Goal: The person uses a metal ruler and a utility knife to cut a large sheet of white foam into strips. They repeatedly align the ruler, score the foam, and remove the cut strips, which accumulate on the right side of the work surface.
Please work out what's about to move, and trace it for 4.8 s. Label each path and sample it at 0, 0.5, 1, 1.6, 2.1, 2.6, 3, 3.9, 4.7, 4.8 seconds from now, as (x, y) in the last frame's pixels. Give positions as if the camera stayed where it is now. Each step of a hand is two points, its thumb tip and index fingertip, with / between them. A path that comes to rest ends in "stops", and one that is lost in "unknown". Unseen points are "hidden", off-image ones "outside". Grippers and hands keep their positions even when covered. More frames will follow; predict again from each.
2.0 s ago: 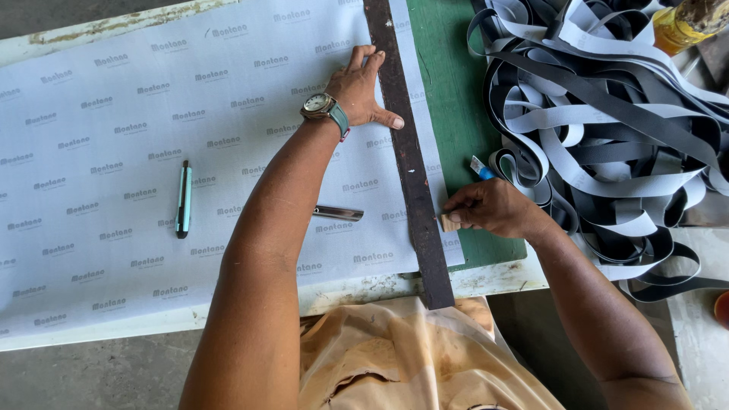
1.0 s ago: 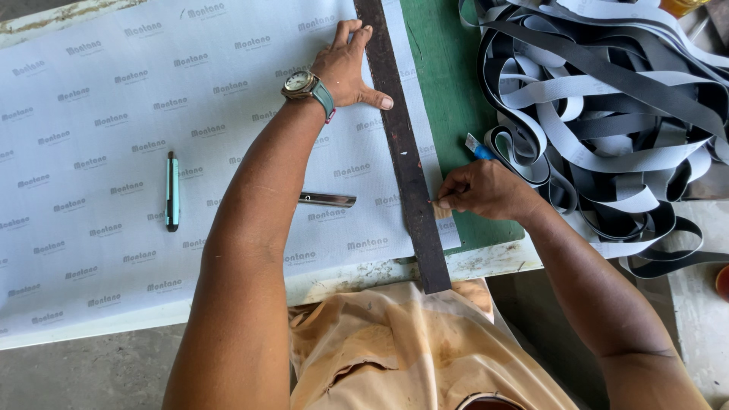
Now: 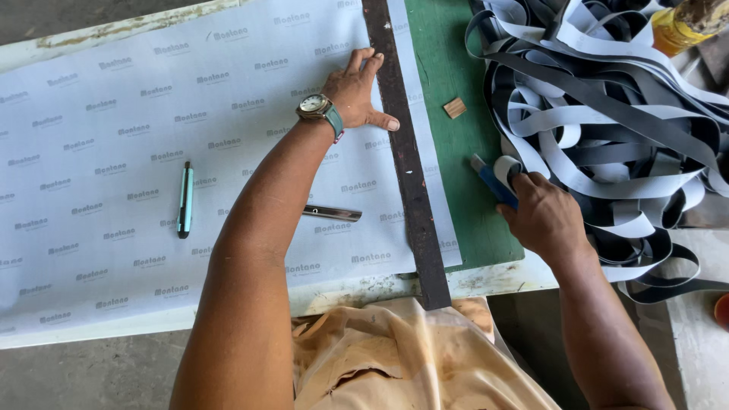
blue utility knife: (505, 194) (563, 170) (523, 224) (481, 279) (485, 254) (455, 217) (471, 198) (445, 6) (451, 45) (457, 72)
tangled pile of black and white strips: (604, 137) (611, 138) (579, 126) (619, 109) stops
left hand: (397, 133)/(378, 56) (394, 132)/(376, 54) (393, 129)/(373, 51) (396, 136)/(377, 58) (399, 135)/(382, 57) (405, 74)/(393, 57) (408, 71)/outside (406, 62)/outside (408, 63)/outside (410, 65)/outside
right hand: (502, 212)/(518, 184) (553, 178)/(579, 148) (598, 173)/(622, 70) (454, 280)/(468, 277) (489, 230)/(479, 220) (461, 180)/(451, 186) (467, 156)/(453, 160) outside (421, 10)/(439, 17) (426, 30)/(443, 39)

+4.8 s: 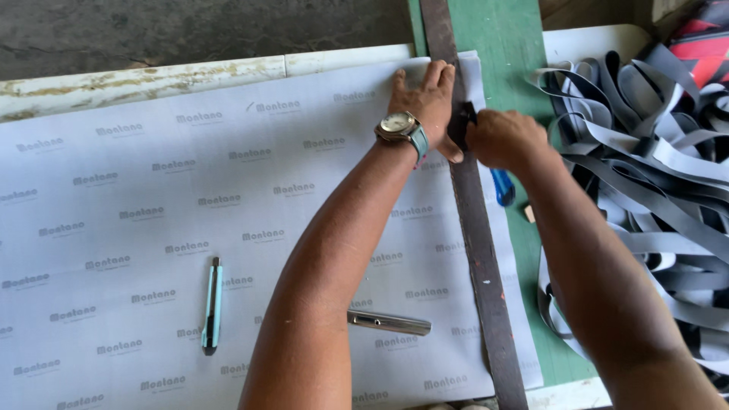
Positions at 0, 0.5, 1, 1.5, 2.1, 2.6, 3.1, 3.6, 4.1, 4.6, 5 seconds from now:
blue utility knife: (498, 173) (548, 266) (500, 102) (506, 108) (517, 196) (546, 255) (582, 196) (542, 95) (552, 240) (585, 301) (557, 318)
bunch of black and white foam strips: hidden hidden hidden hidden hidden (502, 205) (506, 212) (498, 193) (489, 231) stops
left hand: (456, 166)/(449, 62) (465, 163)/(456, 59) (468, 163)/(458, 62) (470, 166)/(456, 61) (466, 170)/(452, 66) (464, 166)/(453, 64) (463, 168)/(450, 67) (455, 165)/(444, 63) (451, 163)/(443, 71) (454, 243)/(444, 181) (468, 283)/(464, 225)
right hand: (470, 129)/(482, 136) (519, 214)/(527, 214) (478, 63)/(486, 73) (481, 77)/(485, 80) (481, 149)/(499, 155) (510, 205)/(521, 201) (546, 168)/(588, 162) (523, 73)/(541, 77) (538, 197)/(534, 202) (584, 259)/(576, 260) (545, 279)/(542, 284)

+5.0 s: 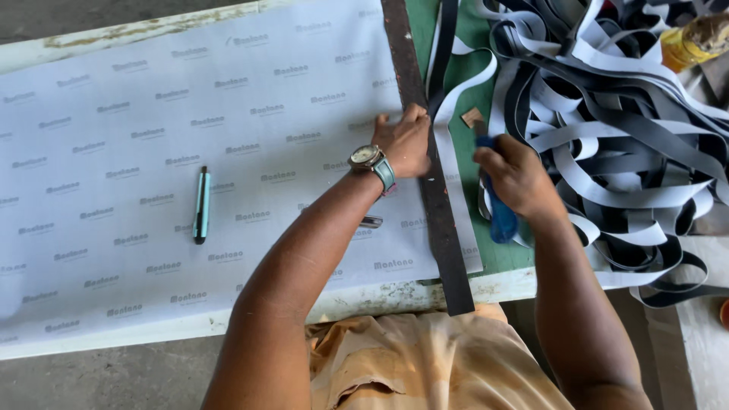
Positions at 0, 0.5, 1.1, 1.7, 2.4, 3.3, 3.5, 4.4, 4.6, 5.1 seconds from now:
blue utility knife: (494, 188) (460, 145) (458, 140) (465, 151) (482, 247) (530, 279) (471, 141) (465, 140) (465, 140) (470, 155)
bunch of black and white foam strips: (444, 137) (444, 137) (444, 137) (444, 137) (444, 137) (444, 137) (453, 148) (470, 150) stops
left hand: (427, 176)/(424, 126) (441, 205)/(421, 121) (442, 211)/(422, 115) (439, 206)/(424, 115) (438, 209)/(425, 116) (438, 212)/(423, 119) (437, 213)/(423, 120) (439, 209)/(423, 116) stops
right hand: (481, 152)/(483, 162) (444, 116)/(454, 123) (441, 109)/(455, 112) (440, 118)/(455, 107) (455, 202)/(473, 199) (507, 254)/(529, 249) (445, 131)/(474, 120) (448, 102)/(460, 105) (444, 101)/(458, 106) (443, 119)/(458, 117)

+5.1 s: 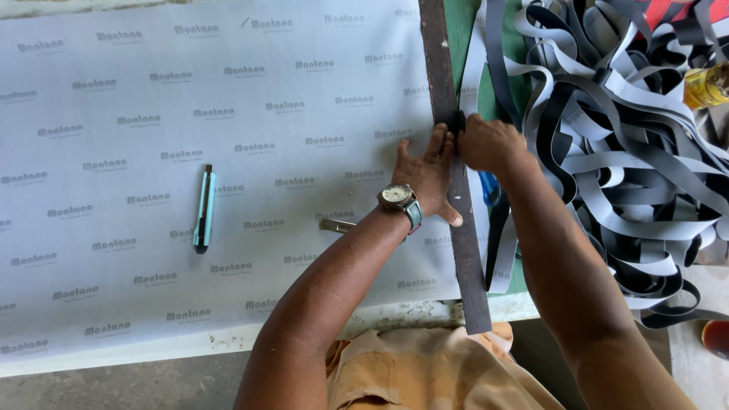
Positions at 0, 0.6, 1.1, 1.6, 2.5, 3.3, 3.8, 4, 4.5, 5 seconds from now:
blue utility knife: (485, 173) (502, 274) (514, 323) (561, 387) hidden (634, 272) (727, 260) (723, 250) (593, 217) (548, 239)
bunch of black and white foam strips: (478, 179) (478, 179) (478, 179) (478, 179) (654, 137) (640, 176) (651, 155) (640, 156) (686, 157) (686, 157)
left hand: (457, 228)/(449, 132) (459, 222)/(455, 154) (459, 250)/(459, 162) (458, 250)/(457, 159) (464, 250)/(466, 157) (508, 65)/(502, 69) (490, 101)/(495, 80) (551, 51)/(554, 51) (491, 92)/(495, 77) (469, 90)/(471, 89)
right hand: (463, 135)/(476, 133) (477, 223)/(492, 226) (484, 271)/(499, 271) (516, 326)/(531, 324) outside (606, 250)/(614, 252) (711, 225)/(714, 233) (704, 214)/(700, 224) (557, 191)/(571, 175) (529, 215)/(544, 181)

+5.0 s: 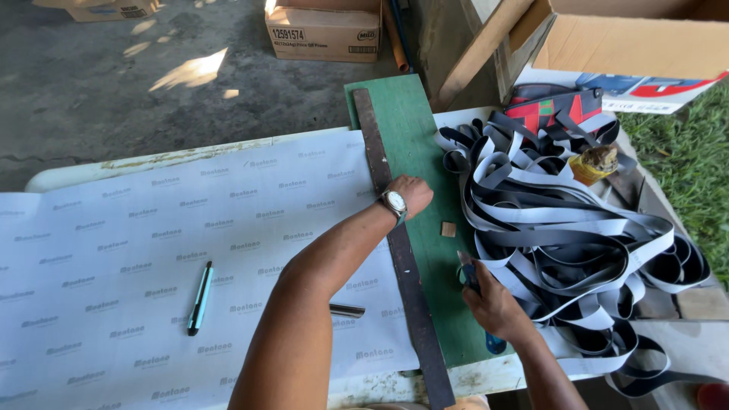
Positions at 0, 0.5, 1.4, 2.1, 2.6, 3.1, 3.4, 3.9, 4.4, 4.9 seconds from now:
long dark metal ruler: (396, 231) (396, 231) (397, 229) (543, 238) (558, 257) stops
blue utility knife: (481, 305) (477, 294) (475, 295) (475, 295) (475, 295) (478, 288) (496, 290) (550, 278) (555, 259) (545, 267)
small wooden block: (448, 229) (448, 229) (448, 229) (448, 229) (448, 229) (452, 229) (469, 218) (480, 200) (495, 192) hidden
left hand: (412, 202)/(414, 201) (317, 203)/(312, 206) (389, 270)/(385, 243) (392, 257)/(388, 239) (429, 240)/(427, 228) (453, 229)/(446, 220) (472, 222)/(470, 213) (475, 197)/(474, 193) (497, 193)/(487, 188) (436, 227)/(429, 229)
right hand: (464, 287)/(472, 258) (472, 295)/(470, 260) (433, 388)/(445, 319) outside/(618, 372) (524, 354)/(533, 341) (480, 304)/(491, 284) (495, 304)/(505, 287) (543, 301)/(557, 285) (550, 270)/(561, 257) (495, 381)/(488, 364)

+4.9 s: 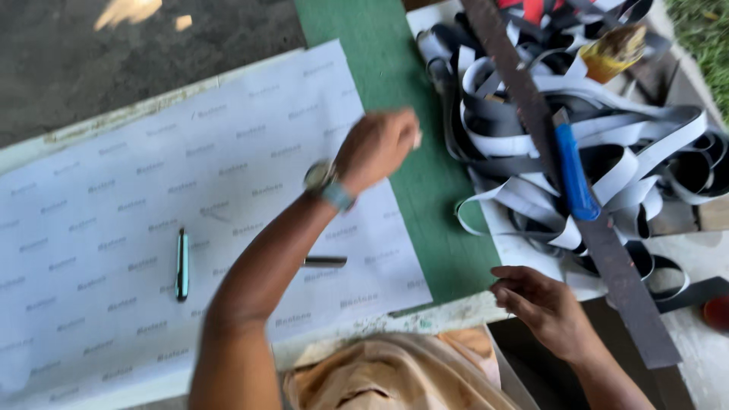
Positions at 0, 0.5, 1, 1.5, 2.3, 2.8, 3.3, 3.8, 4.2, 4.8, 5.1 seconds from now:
large white printed foam sheet: (205, 225) (205, 225) (198, 225) (185, 221) (195, 220) (190, 222) (194, 220) (196, 221) (200, 207) (227, 187) (232, 185)
left hand: (419, 130)/(411, 134) (403, 295)/(397, 281) (392, 278)/(388, 273) (392, 218)/(386, 193) (299, 57)/(296, 40) (296, 50)/(292, 30) (306, 48)/(289, 39) (312, 49)/(303, 37) (316, 18)/(309, 10) outside outside
right hand: (501, 289)/(494, 269) (471, 280)/(449, 270) (458, 268)/(417, 279) (411, 255)/(398, 256) (399, 269)/(401, 273) (396, 271)/(397, 272) (400, 272)/(405, 276) (394, 263)/(400, 273) (409, 257)/(407, 265) (447, 249)/(445, 256) (452, 248)/(450, 256)

